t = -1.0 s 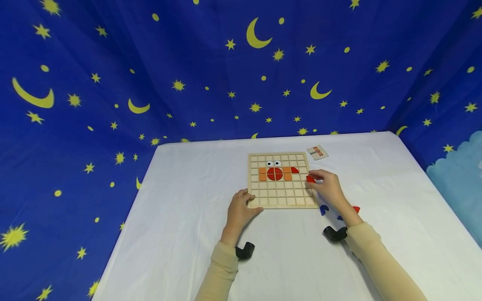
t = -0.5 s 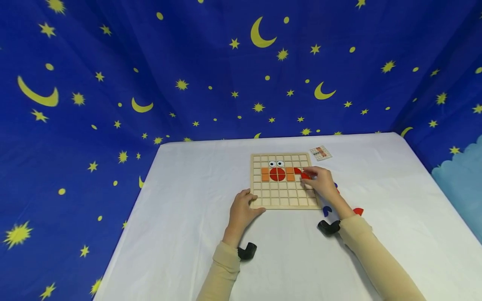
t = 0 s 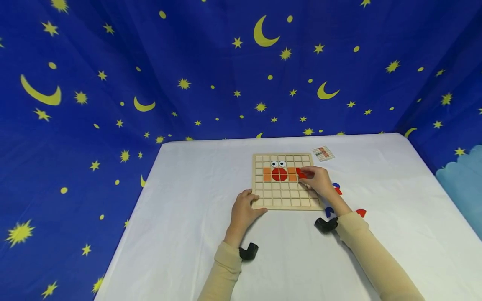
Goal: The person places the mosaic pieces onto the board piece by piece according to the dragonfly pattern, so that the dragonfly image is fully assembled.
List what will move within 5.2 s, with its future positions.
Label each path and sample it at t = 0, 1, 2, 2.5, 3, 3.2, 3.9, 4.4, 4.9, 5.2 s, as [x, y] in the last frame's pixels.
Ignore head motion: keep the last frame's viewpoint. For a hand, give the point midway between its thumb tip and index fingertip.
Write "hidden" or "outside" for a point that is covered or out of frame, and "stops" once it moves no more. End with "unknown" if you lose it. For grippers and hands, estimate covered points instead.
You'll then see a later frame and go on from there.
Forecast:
right hand: [298, 174] [298, 176] [331, 179] [336, 190] [336, 190] [334, 190] [332, 190] [330, 192] stops

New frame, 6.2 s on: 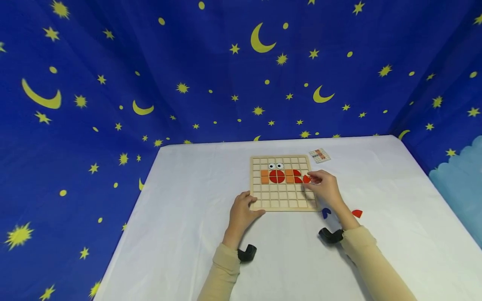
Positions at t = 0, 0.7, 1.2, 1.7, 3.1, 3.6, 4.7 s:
red quarter-circle piece: [307, 179] [278, 175] [263, 174] [257, 172] stops
left hand: [259, 206] [259, 205] [258, 205] [258, 205] [258, 205] [259, 205] [253, 180]
right hand: [304, 180] [275, 176] [259, 174] [253, 173] [254, 173] [277, 173] [356, 222]

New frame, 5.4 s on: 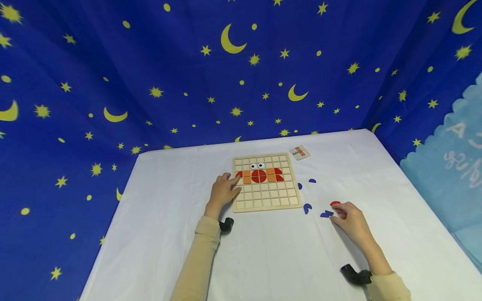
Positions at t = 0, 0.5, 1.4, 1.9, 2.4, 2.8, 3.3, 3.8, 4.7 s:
red quarter-circle piece: [335, 204] [334, 203] [332, 201] [325, 194] [291, 183] [269, 182] [249, 179] [241, 178] [238, 180]
right hand: [331, 213] [332, 212] [332, 201] [324, 194] [289, 183] [267, 182] [247, 178] [237, 178] [235, 183]

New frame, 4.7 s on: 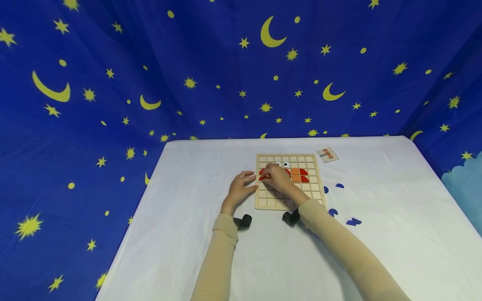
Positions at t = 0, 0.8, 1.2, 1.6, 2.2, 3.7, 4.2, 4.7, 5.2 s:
blue semicircle piece: [340, 186] [340, 186] [340, 186] [340, 185] [341, 184] [336, 191] [336, 190] [325, 184] [310, 183]
right hand: [260, 180] [274, 174] [298, 173] [320, 173] [338, 183] [332, 192] [332, 192] [321, 187] [305, 185]

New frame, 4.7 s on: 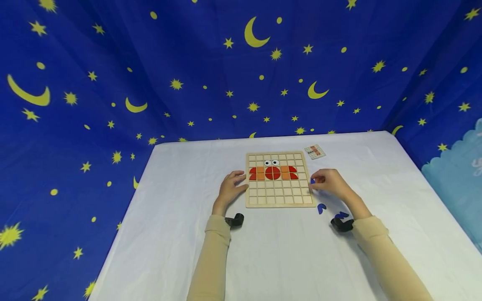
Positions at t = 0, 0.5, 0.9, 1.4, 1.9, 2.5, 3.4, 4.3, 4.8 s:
blue semicircle piece: [313, 181] [298, 180] [287, 180] [279, 181] stops
right hand: [309, 183] [294, 182] [283, 183] [275, 183] [272, 184] [273, 185] [312, 179] [312, 185] [313, 185]

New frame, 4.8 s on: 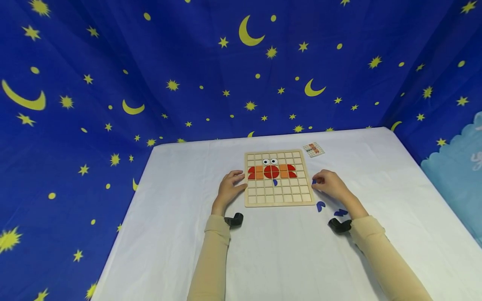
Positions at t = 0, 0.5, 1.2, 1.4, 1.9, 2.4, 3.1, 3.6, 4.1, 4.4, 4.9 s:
blue semicircle piece: [315, 181] [306, 180] [293, 183] [289, 184] [278, 188] stops
right hand: [311, 183] [303, 182] [289, 184] [285, 185] [275, 189] [273, 191] [272, 185] [291, 182] [304, 190] [310, 198] [316, 204]

